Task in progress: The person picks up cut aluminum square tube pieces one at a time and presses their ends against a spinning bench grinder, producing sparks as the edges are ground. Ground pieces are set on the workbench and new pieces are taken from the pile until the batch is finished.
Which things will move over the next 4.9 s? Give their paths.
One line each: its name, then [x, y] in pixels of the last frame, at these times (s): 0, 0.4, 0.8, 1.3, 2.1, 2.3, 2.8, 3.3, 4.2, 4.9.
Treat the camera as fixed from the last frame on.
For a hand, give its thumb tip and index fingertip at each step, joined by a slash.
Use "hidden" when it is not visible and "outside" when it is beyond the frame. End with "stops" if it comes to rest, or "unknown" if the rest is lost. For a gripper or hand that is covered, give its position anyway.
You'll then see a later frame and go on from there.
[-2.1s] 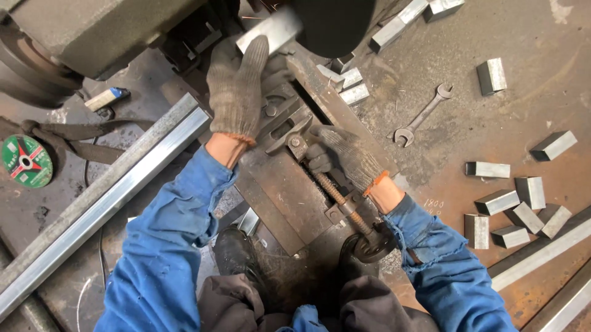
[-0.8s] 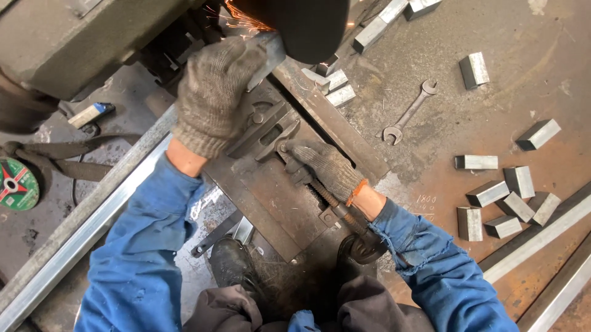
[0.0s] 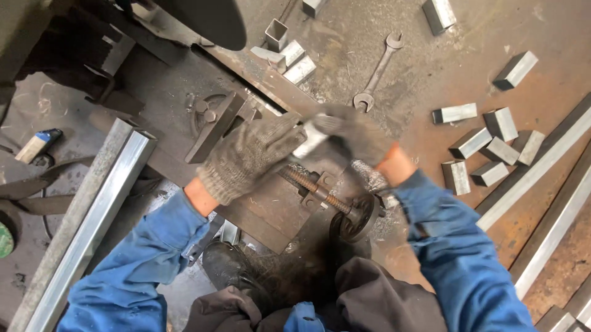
short square metal tube piece: [311, 136] [460, 129] [480, 159] stops
short square metal tube piece: [300, 70] [300, 70] [327, 71] [255, 109] [171, 79] [180, 84] [155, 71] [164, 72] [152, 66] [204, 113]
left hand: [281, 152]/[296, 131] [248, 142]/[244, 129] [234, 135]/[229, 122] [268, 134]/[255, 101] [202, 95]/[166, 63] [211, 103]/[169, 65] [185, 81]/[146, 49] [190, 103]/[189, 77] [129, 69]/[142, 51] [219, 146]/[231, 107]
right hand: [321, 118]/[310, 118] [319, 81]/[315, 72] [329, 90]/[343, 78] [268, 134]/[258, 108] [249, 164]/[248, 148] [243, 162]/[244, 148] [246, 164]/[246, 147] [254, 164]/[251, 148] [256, 164]/[254, 148] [263, 162]/[255, 144]

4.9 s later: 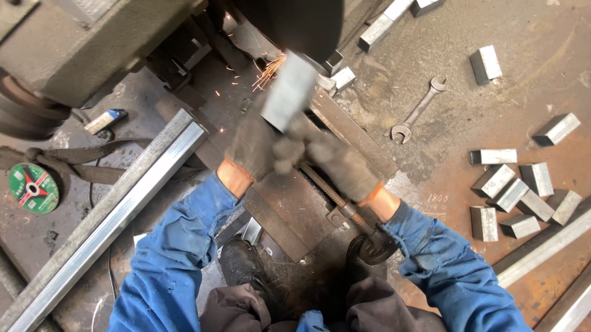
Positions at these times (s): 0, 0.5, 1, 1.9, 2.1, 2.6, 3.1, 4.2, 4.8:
short square metal tube piece: [289, 90] [339, 148] [315, 126] [277, 73] [274, 74] [277, 67] [275, 79] [334, 147] [460, 130]
left hand: [285, 125]/[297, 95] [324, 145]/[324, 135] [322, 131]/[325, 133] [281, 70]/[283, 79] [285, 82]/[267, 76] [291, 78]/[261, 51] [255, 55]/[278, 65] [319, 129]/[332, 160] [312, 144]/[314, 157]
right hand: [308, 153]/[300, 138] [356, 131]/[346, 130] [348, 134]/[339, 117] [311, 164]/[306, 152] [310, 164]/[305, 153] [310, 164]/[306, 153] [314, 163]/[309, 153] [370, 126]/[345, 109] [359, 89]/[359, 75]

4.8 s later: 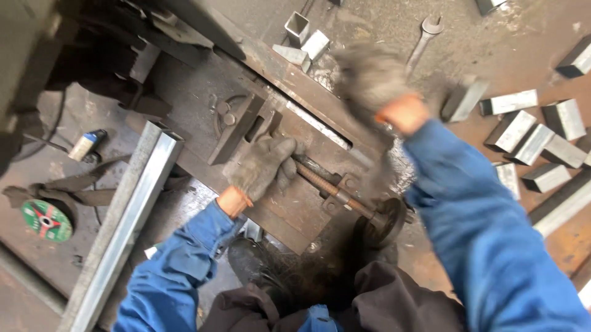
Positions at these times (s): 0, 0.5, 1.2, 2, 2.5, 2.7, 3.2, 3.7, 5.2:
short square metal tube piece: [464, 99] [458, 73] stops
short square metal tube piece: [291, 55] [315, 46] [210, 65] [211, 47] [209, 47] [212, 51] [211, 52] [211, 77] [268, 160]
left hand: [294, 142]/[300, 154] [277, 147]/[288, 161] [233, 63]/[238, 83] [235, 70]/[196, 62] [240, 68]/[199, 51] [238, 68]/[197, 42] [237, 78]/[194, 46] [215, 69]/[218, 73] [279, 178]/[276, 116]
right hand: [341, 72]/[339, 55] [338, 44]/[335, 49] [307, 141]/[306, 120] [295, 160]/[291, 147] [287, 169]/[283, 158] [286, 171]/[281, 158] [287, 170]/[284, 159] [293, 170]/[288, 157] [282, 175]/[280, 145]

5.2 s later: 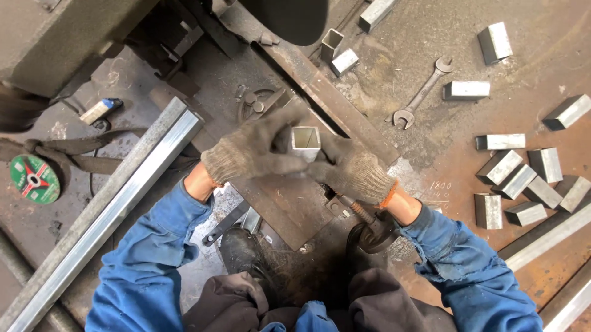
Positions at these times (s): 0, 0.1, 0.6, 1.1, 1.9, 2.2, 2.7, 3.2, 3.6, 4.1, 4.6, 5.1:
short square metal tube piece: [305, 143] [297, 156] [241, 49] [247, 39] [232, 37] [249, 43] [261, 60] [250, 62] [245, 58] [277, 88] [391, 141] [554, 86]
short square metal tube piece: [331, 44] [331, 44] [331, 44] [331, 44] [331, 44] [331, 44] [331, 44] [331, 44] [331, 44] [331, 44] [331, 44] [343, 37]
left hand: [302, 168]/[303, 112] [299, 172]/[300, 128] [241, 48]/[224, 46] [247, 45]/[237, 33] [232, 42]/[225, 38] [258, 54]/[244, 49] [276, 68]/[257, 63] [272, 76]/[245, 55] [232, 53]/[240, 51] [247, 76]/[278, 74] [295, 104]/[314, 131] [298, 117]/[308, 134]
right hand: [306, 164]/[304, 139] [301, 175]/[299, 150] [312, 161]/[312, 143] [313, 162]/[311, 146] [322, 157]/[320, 143] [315, 162]/[310, 149] [308, 169]/[304, 156] [312, 167]/[307, 153] [314, 167]/[309, 153] [320, 160]/[315, 149] [396, 118]/[402, 116] [339, 62]/[334, 41]

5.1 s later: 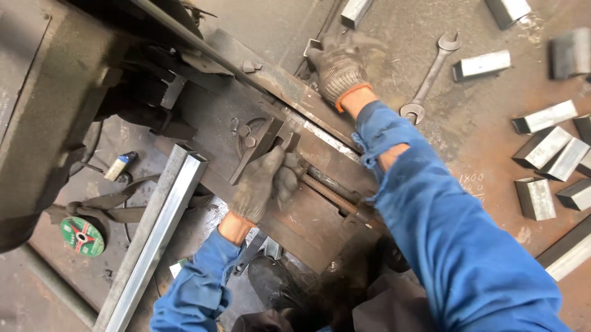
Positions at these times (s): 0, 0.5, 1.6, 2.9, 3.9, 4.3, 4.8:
short square metal tube piece: [314, 52] [296, 146] [198, 116] [176, 141] [201, 157] [184, 145] [163, 114]
left hand: [276, 149]/[291, 164] [286, 145]/[285, 121] [212, 101]/[215, 97] [223, 117]/[196, 99] [208, 143]/[222, 110] [220, 144]/[191, 103] [214, 104]/[163, 74]
right hand: [320, 72]/[312, 50] [315, 117]/[321, 116] [294, 169]/[292, 157] [304, 174]/[300, 161] [311, 166]/[306, 156] [307, 168]/[303, 157] [301, 174]/[297, 163]

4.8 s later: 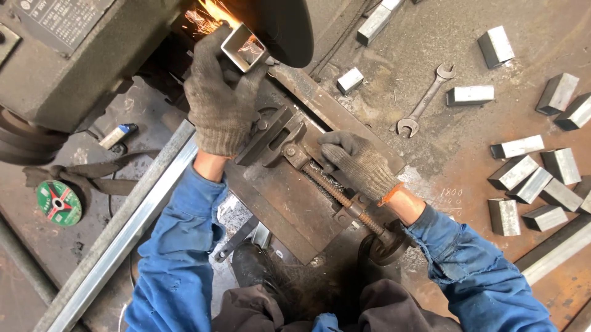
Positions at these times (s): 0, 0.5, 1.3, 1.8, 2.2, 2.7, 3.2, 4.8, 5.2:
short square metal tube piece: [245, 49] [238, 56] [234, 45] [241, 57] [304, 110] [402, 166] [507, 106] stops
short square metal tube piece: [374, 24] [374, 24] [374, 24] [374, 24] [374, 24] [374, 24] [374, 24] [452, 42] [396, 59]
left hand: [264, 67]/[227, 30] [253, 72]/[208, 47] [240, 50]/[189, 31] [238, 62]/[251, 56] [272, 95]/[304, 103] [316, 149]/[324, 154] [303, 128]/[311, 142] [374, 10]/outside outside
right hand: [325, 149]/[319, 143] [326, 151]/[323, 144] [329, 152]/[324, 145] [331, 154]/[325, 145] [340, 138]/[334, 130] [411, 147]/[409, 136] [355, 49]/[366, 36] [432, 63]/[453, 51] [389, 123]/[388, 115]

